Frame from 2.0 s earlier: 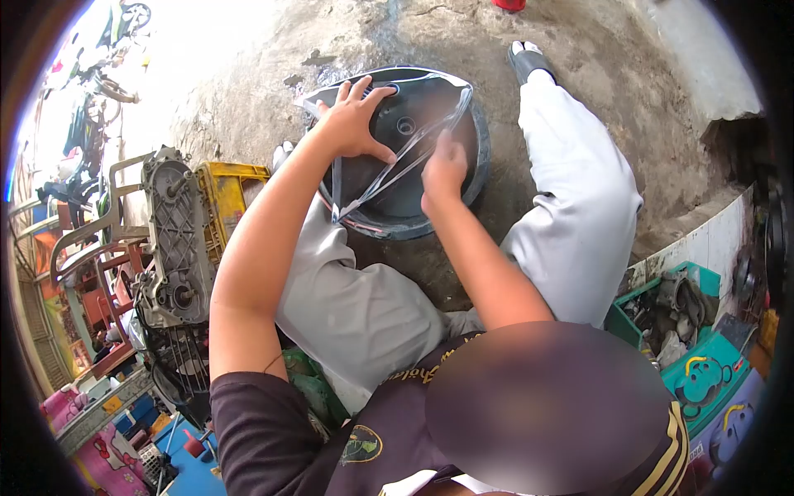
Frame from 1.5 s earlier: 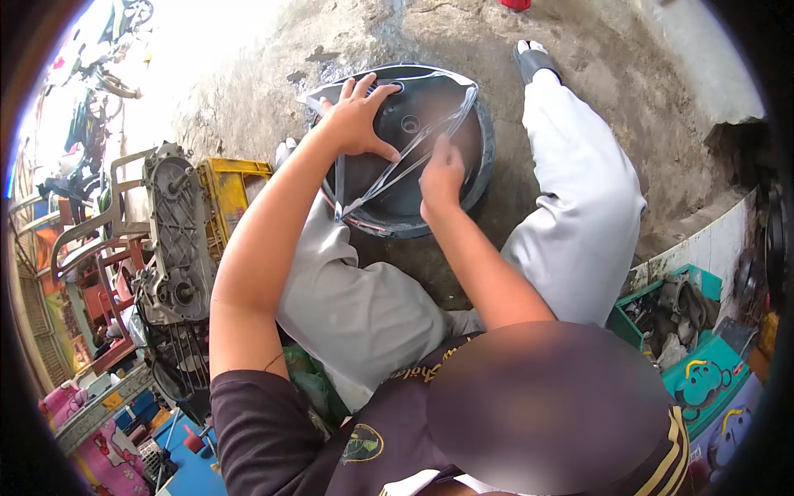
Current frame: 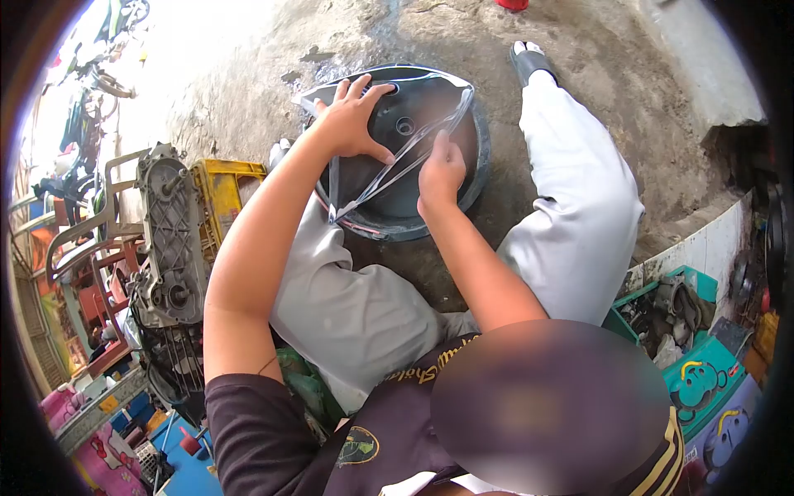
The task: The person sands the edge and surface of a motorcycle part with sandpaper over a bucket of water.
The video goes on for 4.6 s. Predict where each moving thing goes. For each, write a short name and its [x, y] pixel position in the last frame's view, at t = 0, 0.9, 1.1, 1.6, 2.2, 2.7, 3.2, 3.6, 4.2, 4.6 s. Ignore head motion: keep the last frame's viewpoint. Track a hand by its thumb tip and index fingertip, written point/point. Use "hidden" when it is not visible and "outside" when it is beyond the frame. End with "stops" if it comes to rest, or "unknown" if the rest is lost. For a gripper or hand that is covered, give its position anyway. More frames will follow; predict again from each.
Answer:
right hand: [445, 131]/[428, 152] [458, 122]/[441, 143] [442, 132]/[428, 157] [443, 133]/[426, 154] [452, 126]/[434, 144] [452, 127]/[433, 143] [457, 120]/[435, 136] [455, 124]/[433, 141] [458, 121]/[434, 136] [461, 118]/[437, 132]

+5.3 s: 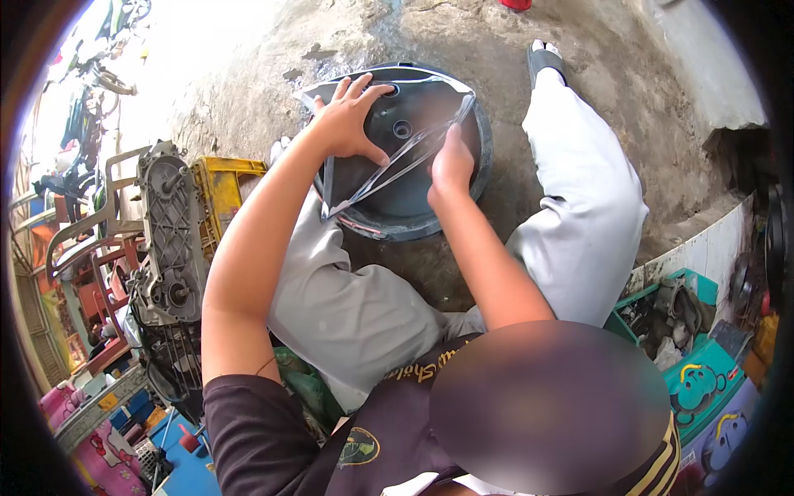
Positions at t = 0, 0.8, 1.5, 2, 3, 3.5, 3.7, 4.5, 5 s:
small piece of sandpaper: hidden hidden [450, 128] [481, 113] [471, 123] [473, 121] [468, 135] [464, 136] [475, 123]
right hand: [456, 125]/[431, 136] [461, 124]/[437, 133] [455, 129]/[428, 141] [472, 107]/[477, 108] [460, 121]/[464, 119] [462, 114]/[467, 113] [456, 130]/[460, 127] [457, 126]/[464, 124] [465, 122]/[469, 122]

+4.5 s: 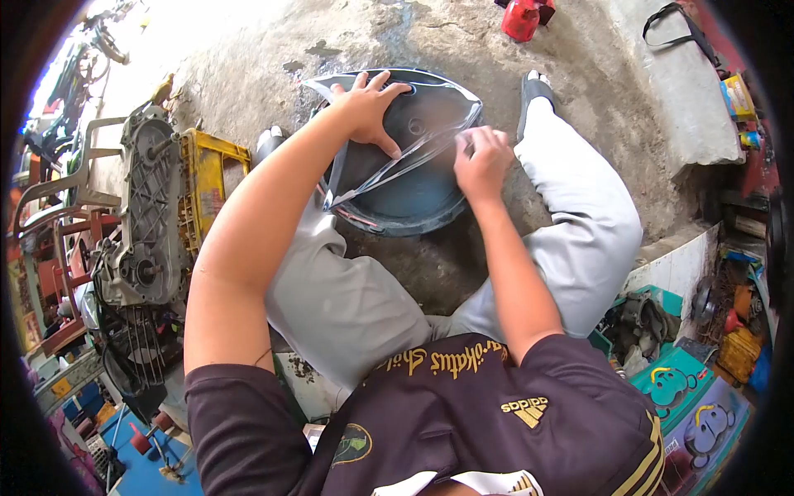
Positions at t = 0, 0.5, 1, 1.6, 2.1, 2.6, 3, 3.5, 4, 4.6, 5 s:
small piece of sandpaper: [468, 144] [479, 134] [475, 141] [458, 148] [437, 162] [457, 146] [445, 155] [528, 150] [461, 127] [539, 156] [527, 112]
right hand: [463, 133]/[469, 133] [469, 132]/[473, 132] [465, 135]/[468, 132] [453, 150]/[453, 145] [440, 162]/[438, 157] [457, 152]/[459, 145] [442, 158]/[444, 153] [519, 151]/[518, 143] [458, 131]/[456, 115] [535, 152]/[523, 140] [539, 105]/[519, 93]

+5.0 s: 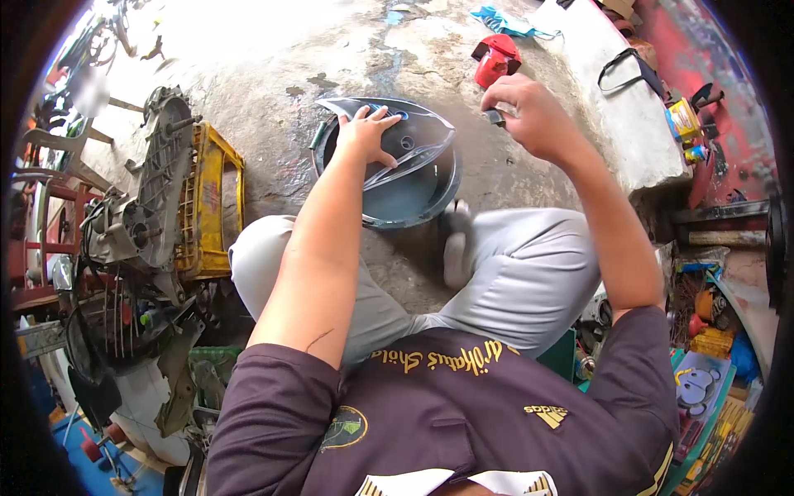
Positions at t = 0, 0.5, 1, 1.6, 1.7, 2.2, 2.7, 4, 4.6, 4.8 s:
gray plastic motorcycle fairing panel: [396, 139] [403, 136] [441, 131] stops
small piece of sandpaper: [494, 118] [454, 110] [462, 93] [477, 105] [474, 107] [457, 114] [449, 133] stops
left hand: [388, 171]/[399, 118] [393, 166]/[397, 118] [442, 92]/[433, 67] [462, 113]/[453, 101] [463, 118]/[458, 106] [446, 120]/[440, 115] [437, 137]/[432, 132] stops
right hand: [501, 114]/[489, 106] [457, 105]/[449, 103] [477, 96]/[472, 87] [493, 108]/[489, 101] [490, 109]/[488, 103] [469, 117]/[467, 115] [463, 135]/[461, 137] [464, 130]/[461, 129] [455, 136]/[453, 131] [456, 137]/[455, 133]

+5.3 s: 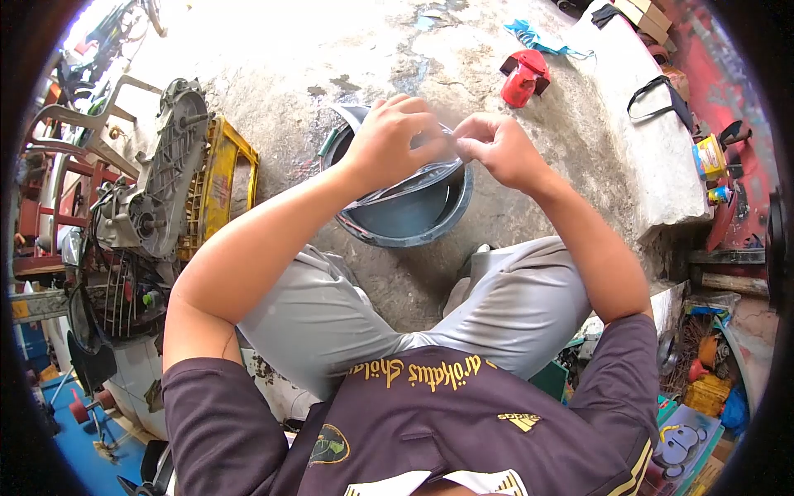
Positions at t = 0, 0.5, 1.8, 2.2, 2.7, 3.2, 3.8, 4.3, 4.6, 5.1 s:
gray plastic motorcycle fairing panel: [403, 181] [403, 181] [403, 181] [403, 181] [403, 181] [403, 181] [401, 168] [399, 162] [395, 158] [401, 153]
small piece of sandpaper: [452, 141] [460, 140] [454, 127] [450, 131] [448, 130] [446, 132] [468, 119] [516, 128] [446, 183] [441, 179]
left hand: [438, 145]/[432, 137] [446, 140]/[449, 131] [441, 134]/[443, 114] [440, 140]/[434, 127] [440, 140]/[430, 133] [434, 135]/[427, 128] [393, 146]/[393, 108] [362, 185]/[408, 146] [360, 191]/[408, 145] unknown
right hand: [457, 150]/[454, 145] [464, 137]/[458, 134] [463, 132]/[460, 105] [458, 141]/[453, 121] [460, 139]/[453, 132] [457, 142]/[452, 135] [473, 124]/[474, 119] [517, 128]/[520, 133] [441, 186]/[446, 187] [436, 182]/[439, 182]

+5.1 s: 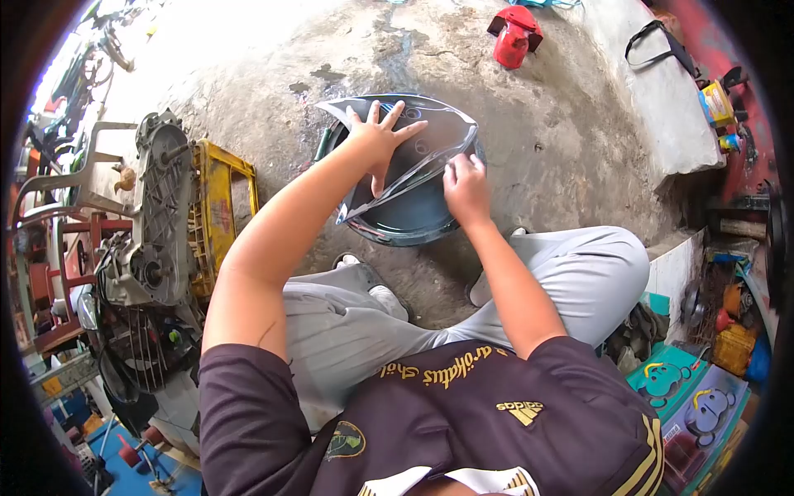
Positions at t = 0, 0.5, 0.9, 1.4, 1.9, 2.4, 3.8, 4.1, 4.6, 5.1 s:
small piece of sandpaper: [452, 164] [462, 159] [445, 167] [453, 165] [449, 165] [460, 161] [497, 158] [486, 156] [458, 167] [445, 181]
right hand: [447, 168]/[450, 167] [457, 158]/[462, 158] [443, 170]/[448, 169] [450, 171]/[454, 166] [446, 169]/[450, 167] [455, 164]/[458, 161] [493, 159]/[496, 156] [481, 158]/[484, 154] [461, 169]/[459, 163] [446, 182]/[443, 179]

